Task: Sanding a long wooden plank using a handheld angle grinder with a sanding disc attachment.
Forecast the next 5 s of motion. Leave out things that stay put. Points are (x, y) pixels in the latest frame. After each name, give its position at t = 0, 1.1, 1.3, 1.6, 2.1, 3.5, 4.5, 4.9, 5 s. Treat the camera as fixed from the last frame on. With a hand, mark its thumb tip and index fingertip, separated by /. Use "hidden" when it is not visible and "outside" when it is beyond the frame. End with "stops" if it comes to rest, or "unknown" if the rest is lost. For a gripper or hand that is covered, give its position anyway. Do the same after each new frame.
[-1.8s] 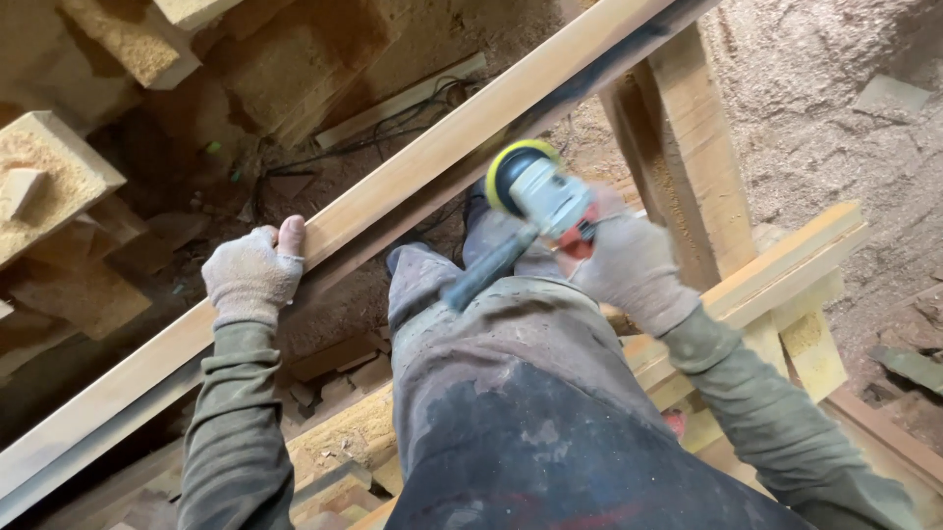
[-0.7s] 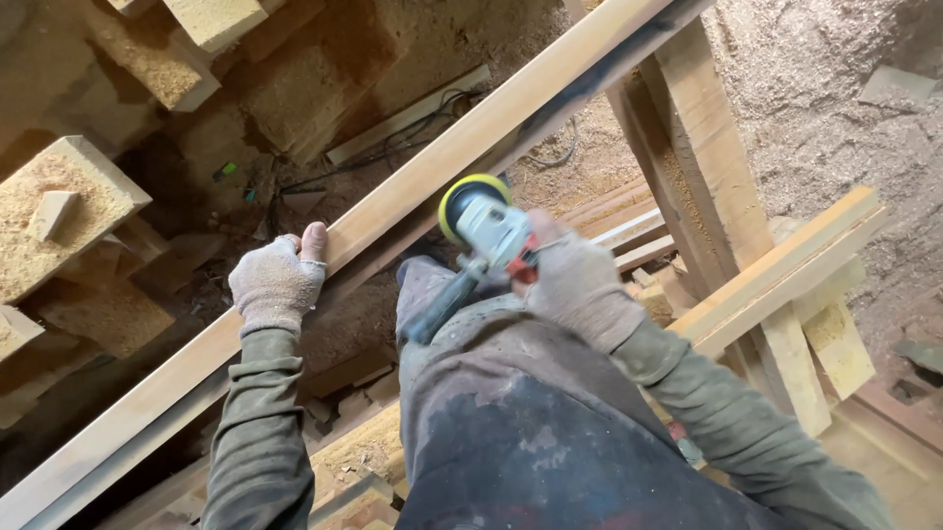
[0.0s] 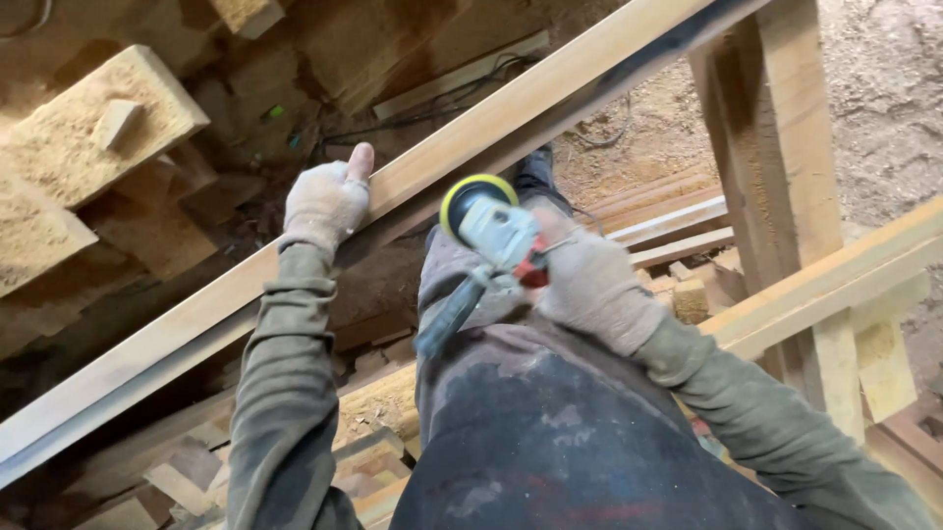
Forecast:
angle grinder with yellow sanding disc: (498, 236) (441, 259) (494, 226) (448, 260) (620, 155) (601, 171) (654, 148) (684, 128) (718, 112)
long rebated wooden plank: (386, 203) (389, 197) (387, 201) (386, 200) (402, 194) (449, 180) stops
left hand: (373, 149)/(360, 180) (365, 145)/(354, 180) (366, 146)/(355, 179) (366, 146)/(356, 178) (361, 150)/(350, 184) (441, 153)/(401, 179) stops
right hand: (524, 281)/(531, 216) (487, 303)/(479, 234) (516, 274)/(528, 208) (489, 303)/(486, 236) (621, 212)/(658, 158) (611, 224)/(640, 159) (654, 203)/(692, 145) (681, 184)/(722, 129) (704, 174)/(753, 119)

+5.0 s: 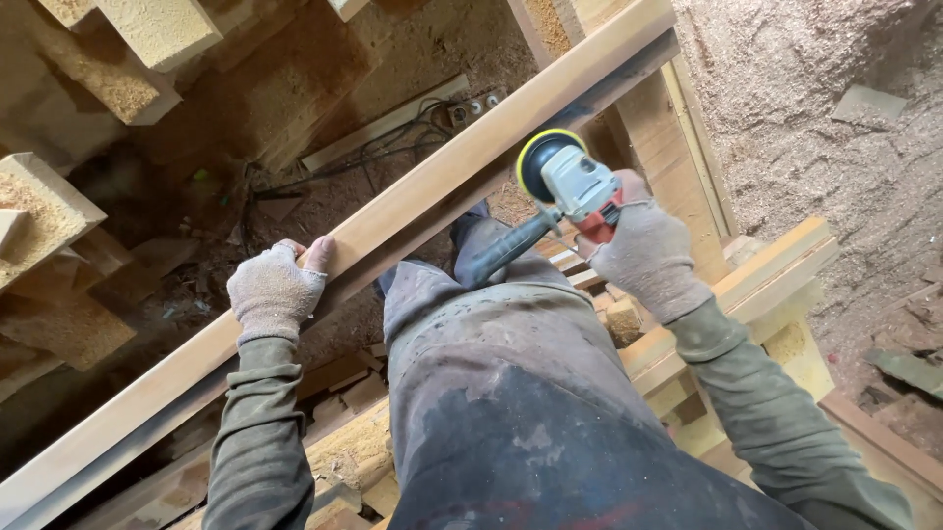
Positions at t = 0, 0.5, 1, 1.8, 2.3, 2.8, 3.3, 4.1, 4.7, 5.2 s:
angle grinder with yellow sanding disc: (578, 185) (552, 207) (550, 208) (598, 192) (461, 254) (452, 297) (485, 252) (572, 202) (612, 164) (520, 245)
long rebated wooden plank: (348, 258) (349, 258) (349, 258) (247, 343) (222, 364) (335, 269) (341, 263) (345, 262) (350, 257) (372, 235)
left hand: (331, 240)/(303, 263) (330, 241)/(303, 263) (332, 241)/(304, 264) (335, 243)/(312, 266) (307, 245)/(303, 263) (314, 238)/(298, 267) (319, 233)/(303, 265) (320, 233)/(302, 266) (323, 232)/(303, 254) (355, 202)/(330, 229)
right hand: (573, 242)/(609, 190) (564, 254)/(584, 207) (557, 253)/(583, 209) (595, 253)/(638, 200) (457, 230)/(460, 165) (475, 334)/(480, 292) (496, 304)/(514, 255) (564, 259)/(602, 209) (604, 224)/(645, 175) (536, 290)/(554, 220)

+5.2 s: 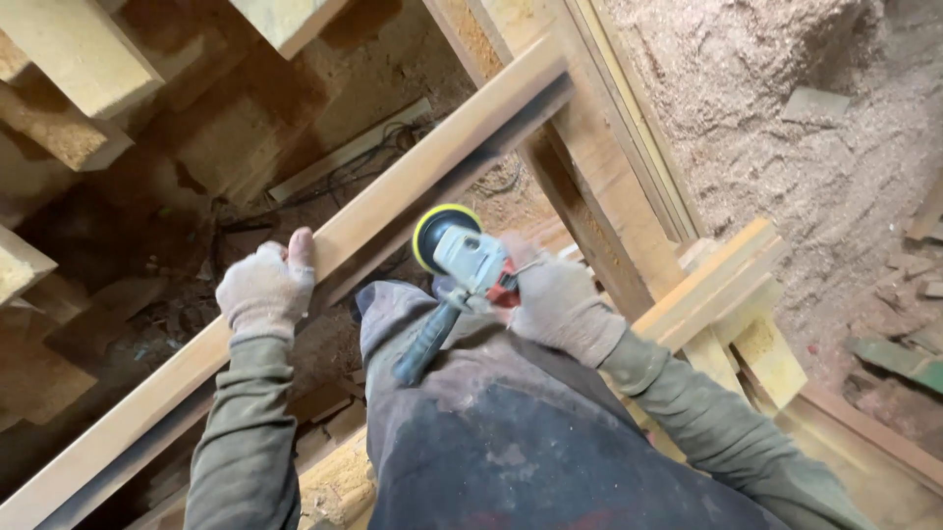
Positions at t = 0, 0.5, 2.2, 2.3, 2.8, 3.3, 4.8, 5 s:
angle grinder with yellow sanding disc: (470, 262) (548, 176) (621, 157) (593, 170) (508, 220) (607, 152) (514, 203) (537, 181)
long rebated wooden plank: (330, 261) (330, 263) (367, 214) (363, 221) (330, 270) (337, 266) (329, 267) (330, 263)
left hand: (309, 231)/(288, 258) (303, 240)/(281, 266) (288, 236)/(269, 244) (299, 240)/(280, 253) (298, 237)/(282, 267) (293, 238)/(282, 288) (301, 233)/(283, 261) (302, 233)/(283, 260)
right hand: (490, 305)/(501, 236) (557, 230)/(580, 179) (618, 205)/(651, 152) (602, 227)/(629, 166) (532, 263)/(540, 204) (613, 206)/(640, 144) (524, 253)/(542, 200) (544, 236)/(573, 180)

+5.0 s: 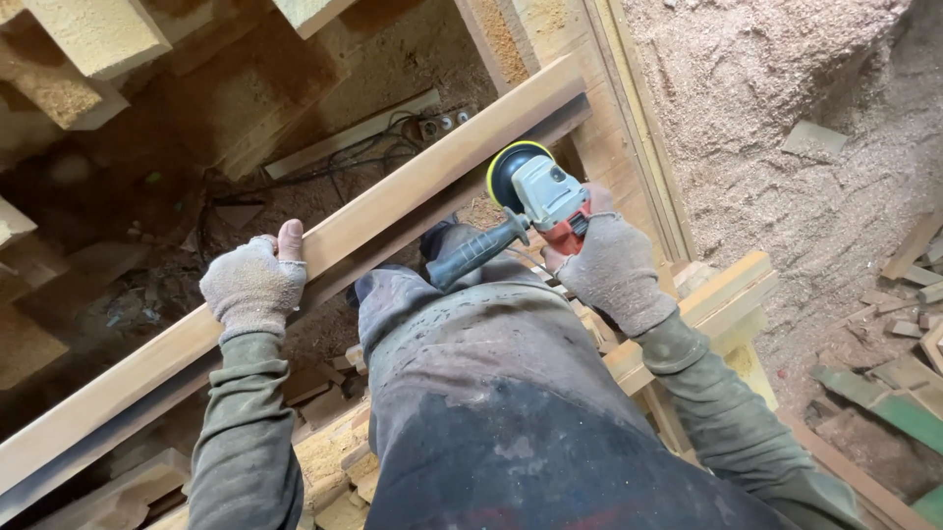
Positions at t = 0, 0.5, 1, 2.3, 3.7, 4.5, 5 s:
angle grinder with yellow sanding disc: (547, 196) (442, 271) (572, 185) (565, 194) (465, 192) (376, 222) (622, 58)
long rebated wooden plank: (324, 255) (322, 258) (321, 257) (329, 251) (258, 249) stops
left hand: (299, 222)/(275, 247) (298, 220)/(275, 247) (296, 220)/(273, 251) (289, 222)/(267, 255) (196, 304)/(193, 252) (204, 303)/(203, 261) (184, 310)/(193, 266)
right hand: (547, 252)/(582, 199) (471, 311)/(475, 245) (569, 239)/(608, 197) (575, 239)/(596, 193) (479, 251)/(506, 190) (399, 288)/(417, 224) (595, 132)/(662, 82)

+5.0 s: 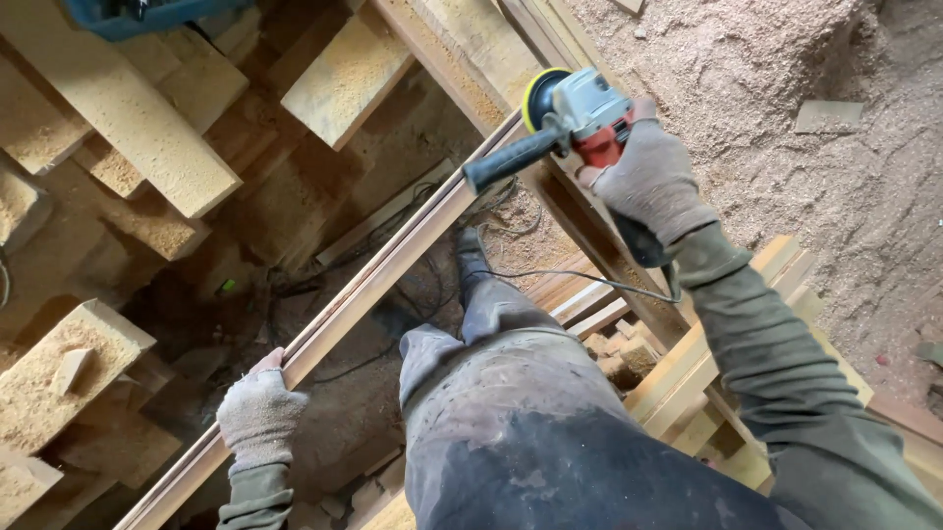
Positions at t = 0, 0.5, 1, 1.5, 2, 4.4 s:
angle grinder with yellow sanding disc: (586, 112) (443, 241) (293, 412) (433, 248) (577, 107) (505, 389)
long rebated wooden plank: (324, 333) (274, 390) (259, 400) (288, 363) (301, 354) (122, 512)
left hand: (276, 390)/(279, 351) (278, 426)/(208, 380) (192, 483)/(189, 444) (182, 501)/(170, 456) (192, 505)/(158, 457) outside
right hand: (581, 172)/(625, 121) (460, 293)/(483, 234) (346, 448)/(323, 380) (458, 298)/(473, 251) (575, 167)/(621, 99) (428, 318)/(397, 281)

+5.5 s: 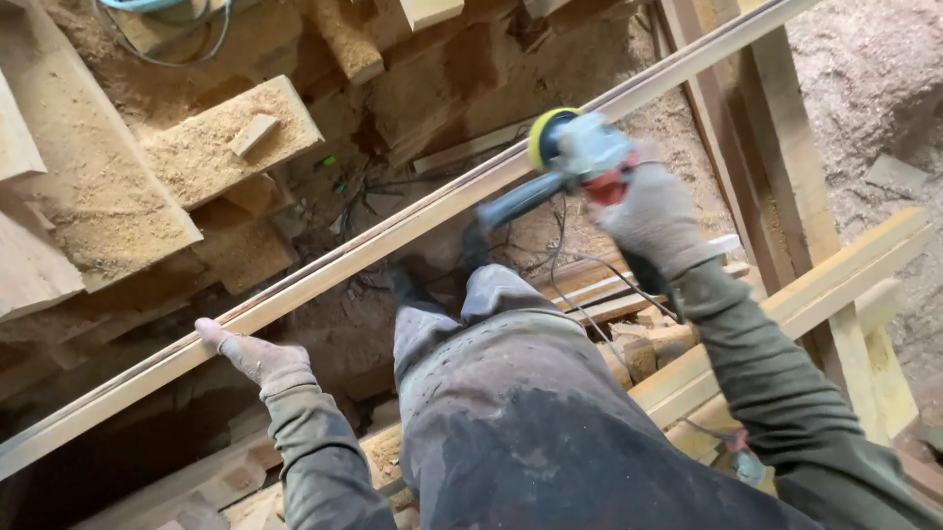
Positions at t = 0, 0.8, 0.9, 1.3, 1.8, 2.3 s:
angle grinder with yellow sanding disc: (589, 153) (552, 162) (589, 142) (550, 158) (325, 288) (513, 184)
long rebated wooden plank: (376, 243) (383, 243) (387, 237) (370, 256) (290, 297) (355, 262)
right hand: (586, 210)/(621, 163) (548, 214)/(583, 177) (581, 197)/(620, 157) (549, 212)/(584, 164) (369, 338)/(364, 279) (517, 238)/(546, 196)

